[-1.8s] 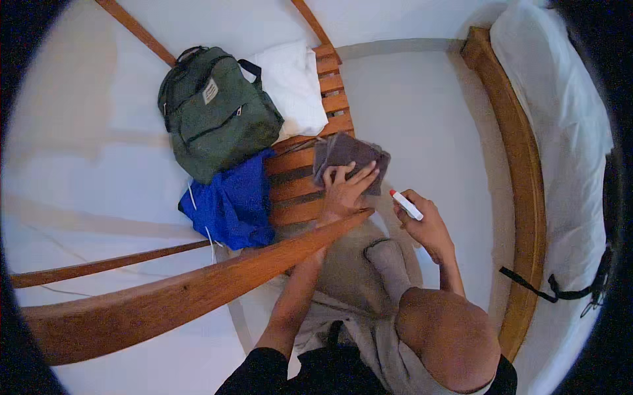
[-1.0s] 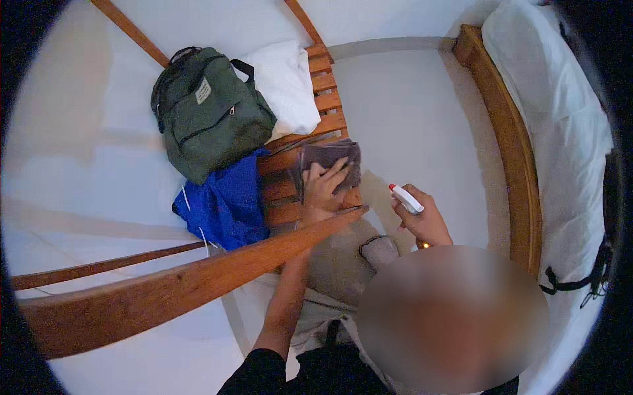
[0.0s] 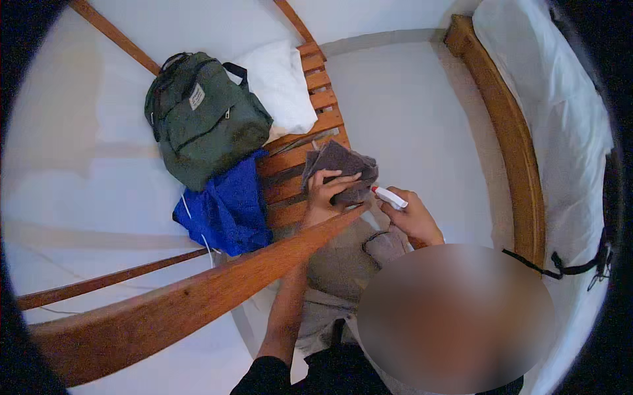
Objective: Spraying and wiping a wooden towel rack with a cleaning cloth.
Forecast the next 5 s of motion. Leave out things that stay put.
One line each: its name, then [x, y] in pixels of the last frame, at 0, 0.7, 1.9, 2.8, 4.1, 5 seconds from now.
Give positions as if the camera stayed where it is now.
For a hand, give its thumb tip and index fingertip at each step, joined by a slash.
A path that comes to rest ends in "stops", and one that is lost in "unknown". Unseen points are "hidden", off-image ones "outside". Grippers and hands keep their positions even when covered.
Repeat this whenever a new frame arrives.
folded gray-brown cleaning cloth: [341, 170] [331, 157] [336, 158] [315, 173] [333, 160] [338, 165]
amber spray bottle with white trigger head: [405, 219] [404, 220] [407, 219] [400, 219] [421, 205] [421, 213]
left hand: [362, 210]/[361, 177] [340, 184]/[343, 156] [346, 186]/[352, 165] [325, 202]/[327, 179] [351, 191]/[353, 161] [357, 195]/[357, 169]
right hand: [382, 204]/[380, 201] [384, 205]/[380, 202] [381, 199]/[382, 198] [376, 205]/[374, 202] [397, 186]/[397, 183] [399, 195]/[398, 196]

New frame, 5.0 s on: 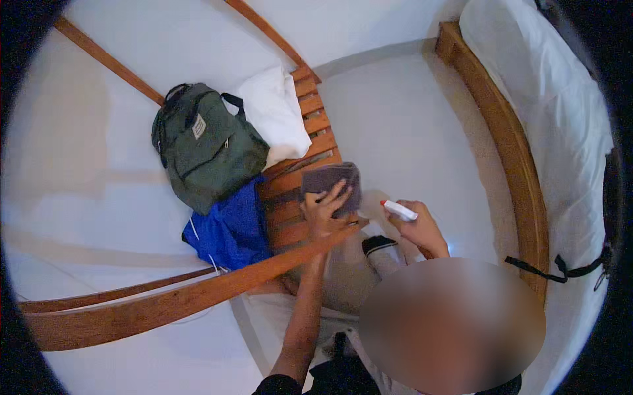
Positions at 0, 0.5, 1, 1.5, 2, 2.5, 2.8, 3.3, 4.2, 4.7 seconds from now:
folded gray-brown cleaning cloth: [331, 188] [273, 212] [329, 196] [306, 189] [275, 203] [335, 182] [281, 200] [318, 194] [294, 218] [331, 194]
amber spray bottle with white trigger head: [413, 231] [402, 234] [404, 236] [389, 213] [354, 206] [403, 196] [405, 209] [407, 221] [409, 215] [414, 212]
left hand: [351, 216]/[350, 191] [289, 233]/[279, 215] [341, 224]/[341, 200] [323, 202]/[310, 190] [269, 216]/[260, 215] [357, 222]/[353, 184] [294, 225]/[287, 203] [333, 226]/[325, 199] [301, 243]/[296, 221] [339, 223]/[348, 206]
right hand: [390, 214]/[391, 215] [372, 221]/[374, 220] [376, 220]/[375, 220] [365, 201]/[369, 200] [299, 219]/[310, 207] [370, 183]/[379, 182] [368, 195]/[376, 195] [379, 204]/[387, 211] [359, 207]/[357, 205] [371, 187]/[367, 180]

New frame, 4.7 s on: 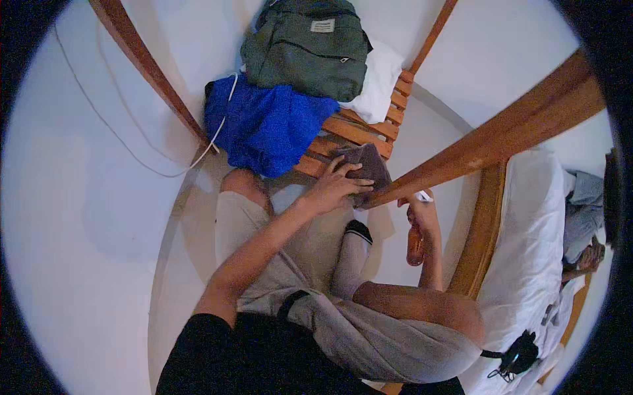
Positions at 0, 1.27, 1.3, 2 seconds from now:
folded gray-brown cleaning cloth: [364, 170] [355, 164] [361, 166] [341, 162]
amber spray bottle with white trigger head: [416, 230] [405, 241] [406, 242] [400, 239]
left hand: [348, 196]/[370, 189] [342, 190]/[363, 184] [348, 190]/[368, 184] [334, 192]/[357, 179]
right hand: [403, 190]/[400, 184] [403, 203]/[401, 203] [403, 202]/[401, 201] [391, 211]/[393, 197]

